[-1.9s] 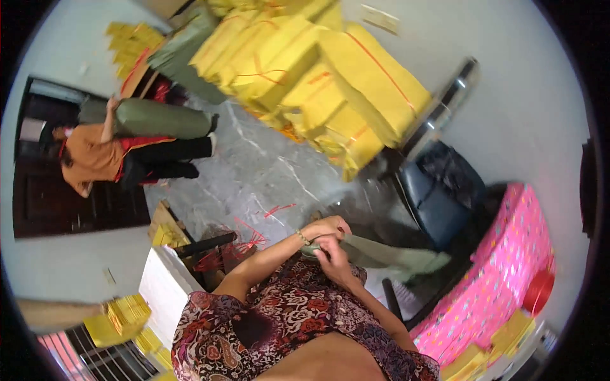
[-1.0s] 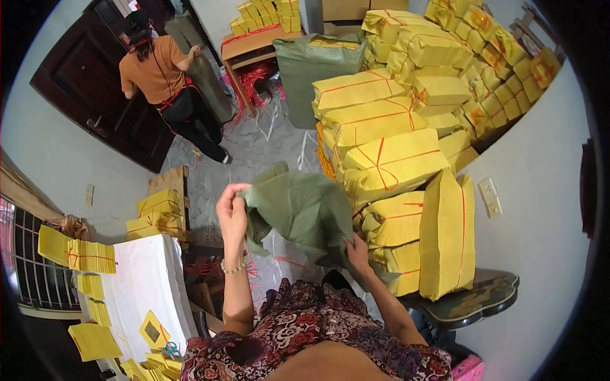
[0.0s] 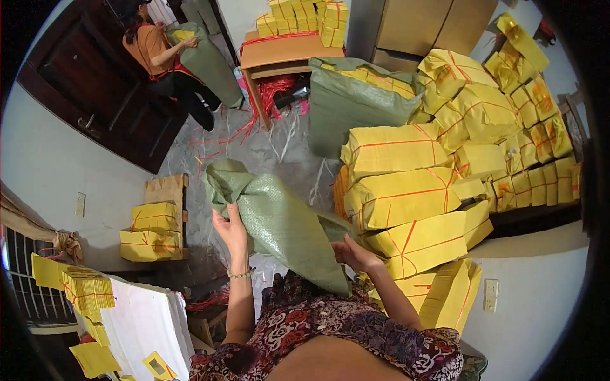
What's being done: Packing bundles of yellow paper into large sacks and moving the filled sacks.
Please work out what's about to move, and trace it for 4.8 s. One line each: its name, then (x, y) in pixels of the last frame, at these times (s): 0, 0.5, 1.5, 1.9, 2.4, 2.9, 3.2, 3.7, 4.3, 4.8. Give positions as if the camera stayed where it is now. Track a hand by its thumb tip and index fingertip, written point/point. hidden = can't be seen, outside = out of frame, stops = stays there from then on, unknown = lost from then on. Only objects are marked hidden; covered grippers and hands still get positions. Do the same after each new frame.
green woven sack: (281, 224) (282, 150) (273, 119) (278, 124) (284, 123) (287, 138) (286, 139) (294, 129) (290, 138) (301, 151)
left hand: (233, 202)/(229, 194) (231, 138)/(228, 134) (282, 140)/(279, 138) (280, 136)/(279, 138) (247, 136)/(253, 135) (247, 145)/(252, 142) (251, 141)/(255, 142) (282, 151)/(266, 150) (244, 154)/(246, 150) (236, 180)/(237, 182)
right hand: (342, 238)/(325, 249) (327, 156)/(319, 161) (280, 130)/(281, 134) (285, 130)/(287, 132) (304, 97)/(305, 101) (315, 105)/(310, 104) (314, 113)/(308, 111) (311, 93)/(306, 94) (339, 96)/(332, 93) (350, 113)/(351, 118)

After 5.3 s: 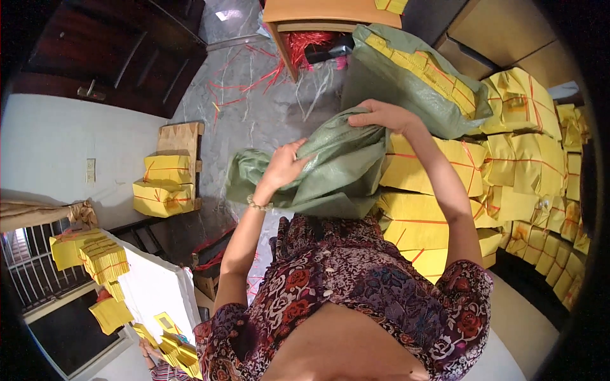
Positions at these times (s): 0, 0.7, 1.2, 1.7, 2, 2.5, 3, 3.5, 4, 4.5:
green woven sack: (324, 170) (316, 162) (307, 157) (330, 169) (323, 161) (328, 143) (327, 131) (333, 145) (368, 152) (354, 155)
left hand: (317, 155)/(312, 140) (264, 120)/(281, 125) (254, 118)/(268, 120) (331, 148)/(323, 112) (327, 114)/(323, 117) (266, 88)/(283, 93) (269, 82)/(290, 89) (217, 109)/(220, 113) (329, 118)/(329, 97) (313, 97)/(331, 108)
right hand: (353, 120)/(351, 124) (371, 175)/(369, 159) (344, 135)/(344, 119) (329, 133)/(327, 125) (329, 171)/(323, 145) (421, 141)/(416, 127) (335, 136)/(331, 128) (429, 133)/(421, 128) (425, 134)/(415, 125) (414, 135)/(413, 122)

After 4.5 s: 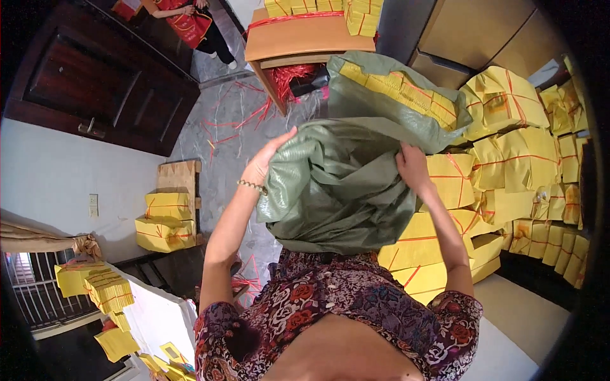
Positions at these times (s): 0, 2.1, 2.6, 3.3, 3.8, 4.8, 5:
green woven sack: (338, 181) (373, 167) (378, 146) (410, 178) (410, 205) (425, 225) (431, 227)
left hand: (295, 130)/(312, 139) (316, 90)/(336, 92) (281, 99)/(302, 92) (407, 214)/(426, 187) (374, 269)/(379, 266) (420, 140)/(418, 136) (426, 150)/(424, 145)
right hand: (399, 157)/(397, 144) (389, 213)/(397, 205) (439, 179)/(442, 147) (437, 208)/(448, 217) (469, 204)/(476, 203) (413, 271)/(420, 266) (407, 236)/(406, 234)

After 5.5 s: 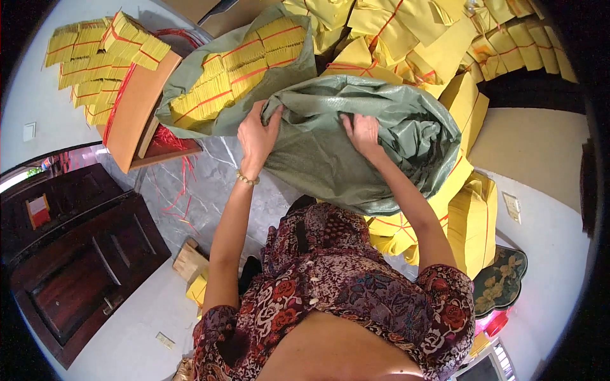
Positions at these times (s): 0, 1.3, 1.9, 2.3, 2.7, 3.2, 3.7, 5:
green woven sack: (360, 148) (351, 137) (365, 172) (362, 153) (362, 153) (363, 147) (364, 146) (359, 136)
left hand: (280, 110)/(266, 103) (303, 189)/(299, 162) (315, 209)/(302, 200) (328, 175)/(331, 170) (335, 183)/(340, 173) (296, 170)/(303, 153) (327, 175)/(332, 175) (325, 173)/(325, 148)
right hand: (345, 117)/(349, 113) (353, 116)/(349, 101) (386, 178)/(388, 155) (347, 129)/(350, 113) (341, 135)/(345, 110) (388, 127)/(392, 114) (347, 129)/(346, 112) (337, 140)/(337, 115)

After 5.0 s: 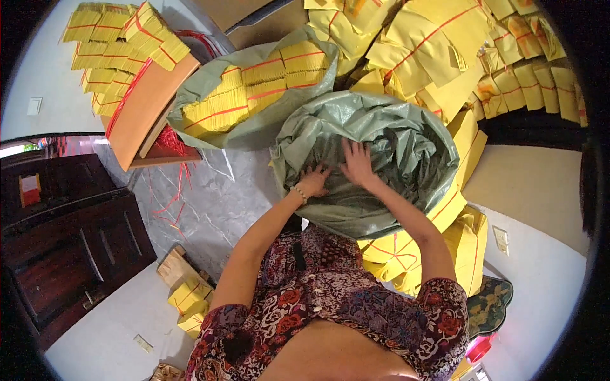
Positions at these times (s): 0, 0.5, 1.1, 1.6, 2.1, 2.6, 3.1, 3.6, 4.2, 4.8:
green woven sack: (365, 162) (387, 161) (392, 161) (392, 161) (392, 161) (392, 161) (392, 161) (392, 161) (411, 170) (392, 169)
yellow paper bundle tied with red string: (81, 23) (81, 23) (81, 23) (81, 23) (81, 23) hidden hidden (263, 34) (367, 201) (372, 172)
left hand: (328, 194)/(330, 170) (336, 196)/(340, 178) (214, 145)/(212, 132) (127, 71)/(124, 66) (68, 17)/(83, 19) unknown
right hand: (342, 164)/(346, 140) (371, 167)/(374, 150) (287, 99)/(289, 101) (161, 17)/(167, 16) outside outside (67, 45)/outside (270, 57)/(326, 33) (388, 206)/(402, 205) (378, 159)/(399, 161)

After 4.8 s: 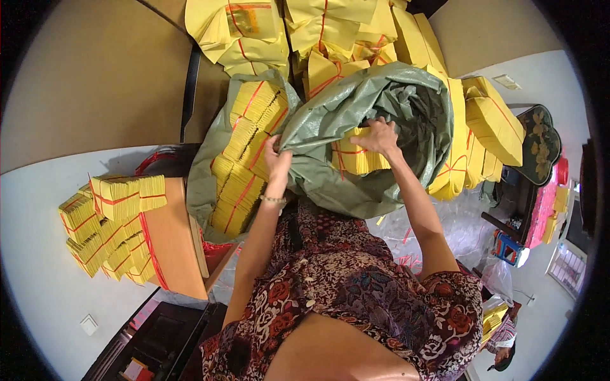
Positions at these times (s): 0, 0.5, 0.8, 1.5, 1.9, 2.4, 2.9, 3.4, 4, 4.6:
green woven sack: (370, 135) (372, 140) (366, 137) (352, 139) (344, 148) (346, 149) (336, 149) (336, 149) (331, 156) (331, 164)
yellow paper bundle tied with red string: (360, 152) (376, 153) (367, 110) (349, 172) (340, 192) (310, 173) (292, 175) (295, 178) stops
left hand: (289, 149)/(280, 137) (336, 175)/(345, 160) (335, 199)/(341, 163) (322, 169)/(321, 151) (283, 147)/(299, 128) (274, 160)/(286, 129) (264, 162)/(270, 130) (293, 183)/(301, 164) (290, 202)/(302, 160) (283, 201)/(297, 162)
right hand: (354, 141)/(368, 123) (365, 143)/(376, 126) (355, 96)/(372, 82) (346, 168)/(359, 147) (337, 193)/(348, 174) (310, 165)/(327, 149) (283, 168)/(307, 147) (321, 134)/(324, 131) (330, 142)/(334, 121) (348, 157)/(350, 157)

